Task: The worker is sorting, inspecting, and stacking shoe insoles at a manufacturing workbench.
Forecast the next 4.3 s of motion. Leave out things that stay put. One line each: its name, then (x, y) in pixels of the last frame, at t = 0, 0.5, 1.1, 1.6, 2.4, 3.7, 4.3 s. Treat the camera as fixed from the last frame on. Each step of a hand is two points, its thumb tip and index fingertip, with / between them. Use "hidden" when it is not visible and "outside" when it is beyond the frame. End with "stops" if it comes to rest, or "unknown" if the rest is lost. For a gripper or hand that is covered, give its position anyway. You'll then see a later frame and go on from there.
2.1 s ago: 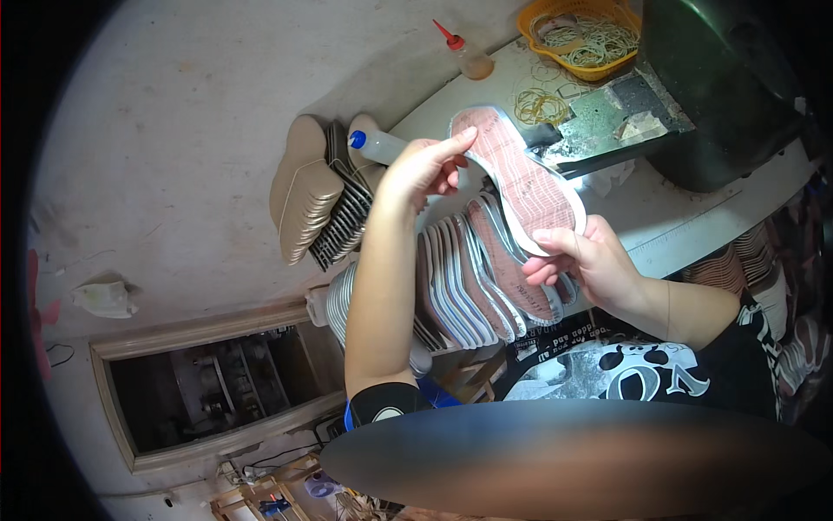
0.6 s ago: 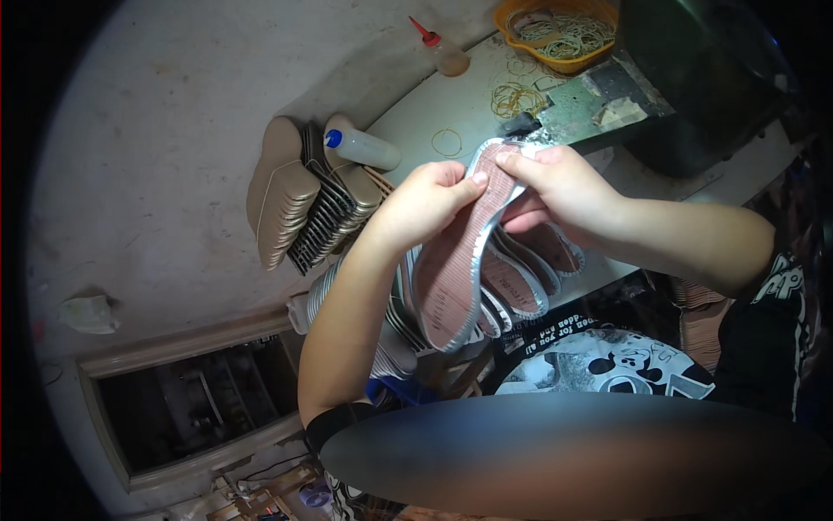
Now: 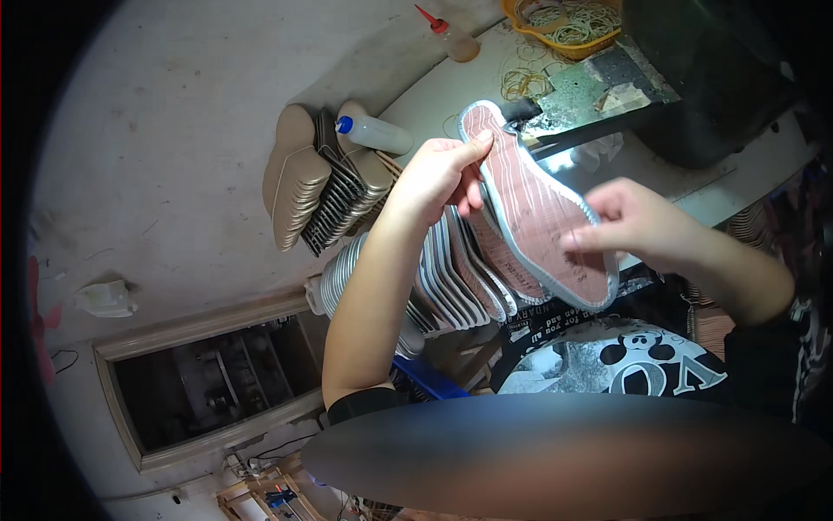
pink insole with silver edging: (536, 211) (490, 188) (500, 230) (515, 263) stops
pink insole with silver edging: hidden hidden (424, 253) (447, 249) (457, 237) (501, 174) (487, 220)
left hand: (487, 135)/(487, 174) (437, 119)/(450, 150) (436, 256)/(413, 253) (450, 246)/(417, 233) (476, 242)/(424, 201) (482, 114)/(470, 111) (503, 206)/(462, 158)
right hand: (568, 244)/(571, 253) (532, 215)/(538, 235) (527, 253)/(520, 217) (539, 289)/(527, 273) (502, 306)/(495, 263) (543, 238)/(534, 253) (511, 258)/(523, 272)

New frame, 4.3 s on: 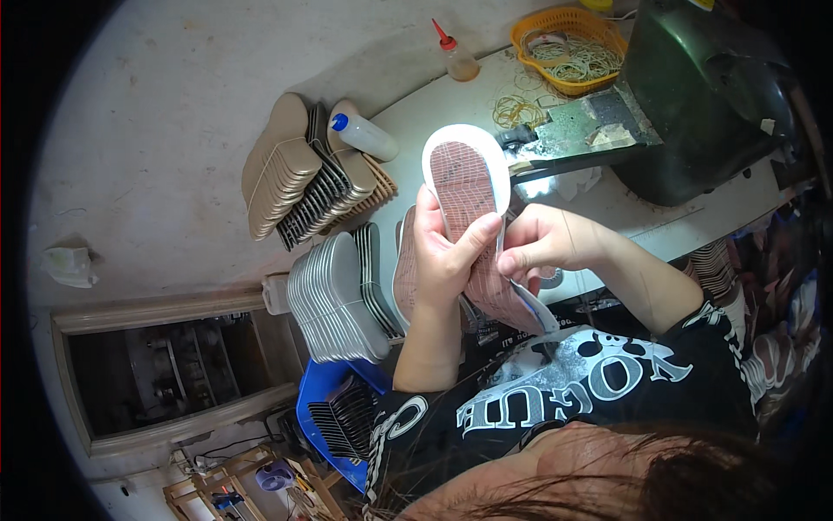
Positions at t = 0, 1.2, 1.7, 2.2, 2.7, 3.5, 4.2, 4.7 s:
pink insole with silver edging: (479, 228) (474, 206) (473, 203) (480, 184) (500, 175) (481, 169) (453, 186) (503, 233)
left hand: (496, 216)/(462, 170) (486, 191)/(453, 147) (504, 201)/(445, 164) (474, 137)/(437, 119) (490, 124)/(462, 119) (488, 165)/(488, 139) (473, 170)/(458, 173) (493, 176)/(485, 210)
right hand: (498, 263)/(505, 279) (514, 230)/(508, 264) (508, 236)/(520, 244) (518, 220)/(509, 218) (535, 212)/(518, 206) (503, 194)/(485, 201) (509, 170)/(488, 187) (502, 221)/(496, 218)

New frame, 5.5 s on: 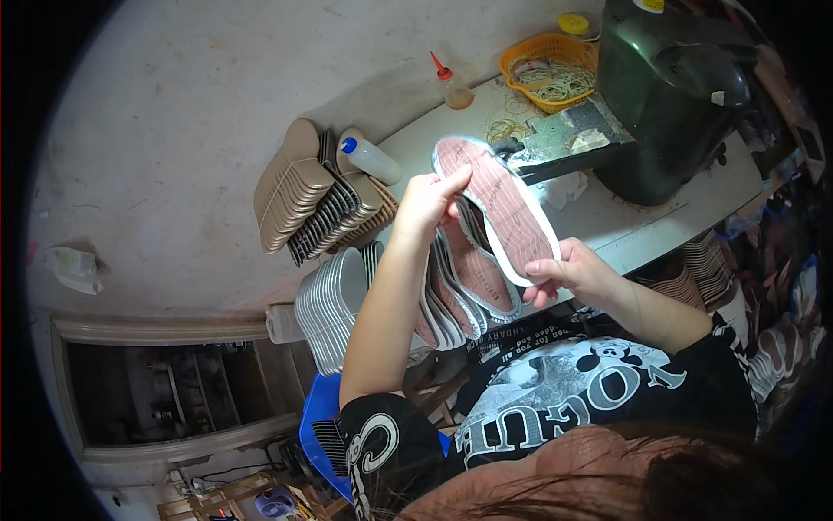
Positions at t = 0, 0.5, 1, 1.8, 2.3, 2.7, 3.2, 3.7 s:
pink insole with silver edging: (498, 208) (477, 171) (461, 173) (445, 235) (510, 226) (502, 193) (455, 242) (464, 257)
pink insole with silver edging: (426, 317) (426, 317) (426, 317) (426, 317) (426, 317) (426, 317) (426, 317) (416, 270)
left hand: (468, 170)/(463, 191) (452, 121)/(422, 105) (470, 177)/(455, 163) (475, 185)/(474, 200) (480, 164)/(467, 201) (469, 143)/(454, 177) (413, 259)/(391, 254) (430, 272)/(379, 256)
right hand: (532, 274)/(526, 283) (497, 200)/(485, 208) (500, 174)/(485, 201) (492, 166)/(481, 184) (519, 238)/(509, 241) (525, 203)/(516, 212) (486, 271)/(478, 230) (481, 324)/(469, 281)

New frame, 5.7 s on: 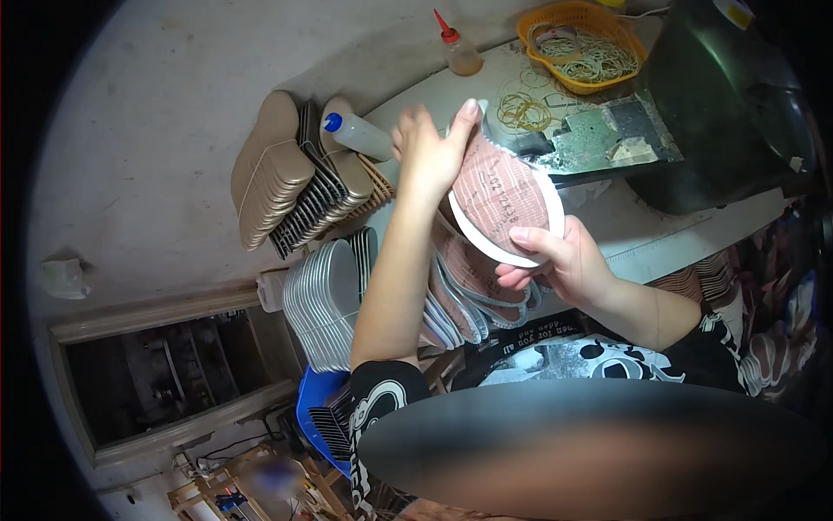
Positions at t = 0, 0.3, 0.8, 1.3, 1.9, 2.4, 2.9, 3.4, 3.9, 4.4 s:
pink insole with silver edging: (498, 193) (474, 179) (450, 194) (497, 249) (510, 216) (501, 177) (481, 168) (472, 181) (435, 216) (445, 247)
left hand: (473, 115)/(440, 114) (482, 167)/(475, 145) (471, 176)/(452, 177) (494, 174)/(486, 213) (485, 187)/(476, 211) (462, 138)/(446, 166) (489, 164)/(472, 139) (469, 167)/(453, 163) (474, 183)/(464, 194) (470, 186)/(461, 199)
right hand: (517, 235)/(500, 245) (508, 197)/(488, 211) (513, 185)/(491, 199) (510, 239)/(505, 240) (539, 236)/(526, 245) (530, 225)/(512, 232) (513, 192)/(490, 204) (509, 184)/(486, 199) (510, 169)/(485, 189) (504, 166)/(485, 182)

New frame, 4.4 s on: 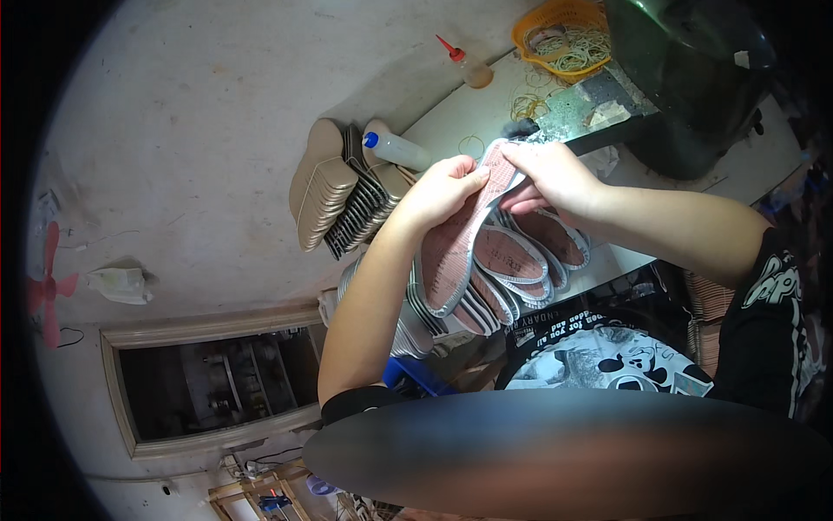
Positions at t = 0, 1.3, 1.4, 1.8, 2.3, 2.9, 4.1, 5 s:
pink insole with silver edging: (466, 224) (493, 248) (511, 262) (530, 296) (516, 265) (534, 268) (534, 259) (544, 286)
left hand: (487, 174)/(483, 188) (478, 222)/(484, 200) (507, 249)/(503, 213) (505, 258)/(529, 239) (510, 249)/(500, 234) (533, 253)/(513, 217) (543, 253)/(526, 219) (541, 250)/(547, 221)
right hand: (505, 149)/(496, 167) (523, 280)/(536, 281) (529, 250)/(542, 243) (555, 294)/(558, 285) (534, 266)/(545, 262) (531, 246)/(534, 231) (542, 235)/(545, 226) (556, 219)/(553, 211)

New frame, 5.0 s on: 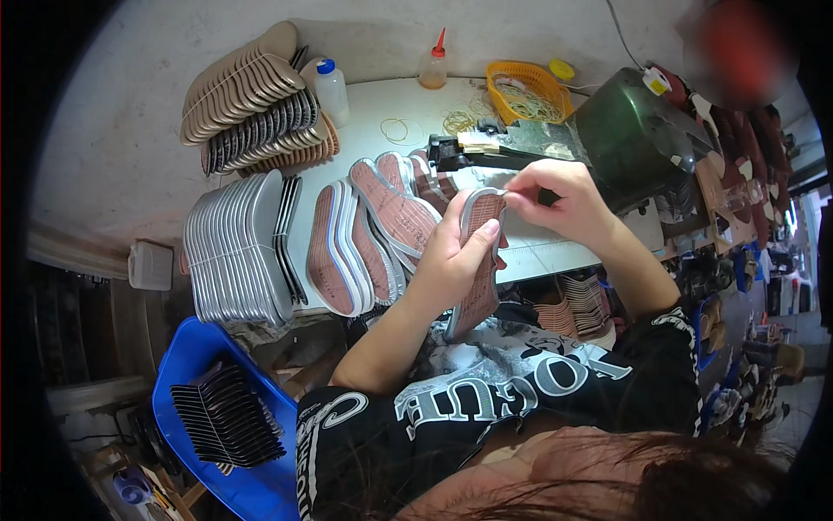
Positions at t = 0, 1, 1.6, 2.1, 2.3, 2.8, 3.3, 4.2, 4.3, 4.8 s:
pink insole with silver edging: (479, 258) (402, 194) (455, 206) (453, 202) (481, 195) (454, 223) (484, 260) (425, 143) (391, 168) (415, 155)
left hand: (493, 222)/(496, 203) (454, 152)/(429, 161) (482, 152)/(460, 173) (474, 136)/(451, 162) (475, 138)/(449, 170) (450, 174)/(467, 174) (419, 203)/(493, 198) (372, 208)/(437, 166) (384, 207)/(439, 174) (402, 207)/(447, 197)
right hand: (516, 200)/(518, 192) (439, 176)/(418, 185) (478, 183)/(465, 207) (477, 166)/(468, 194) (485, 170)/(470, 193) (465, 218)/(476, 233) (511, 235)/(509, 214) (499, 262)/(528, 231) (465, 276)/(482, 252) (471, 281)/(468, 243)

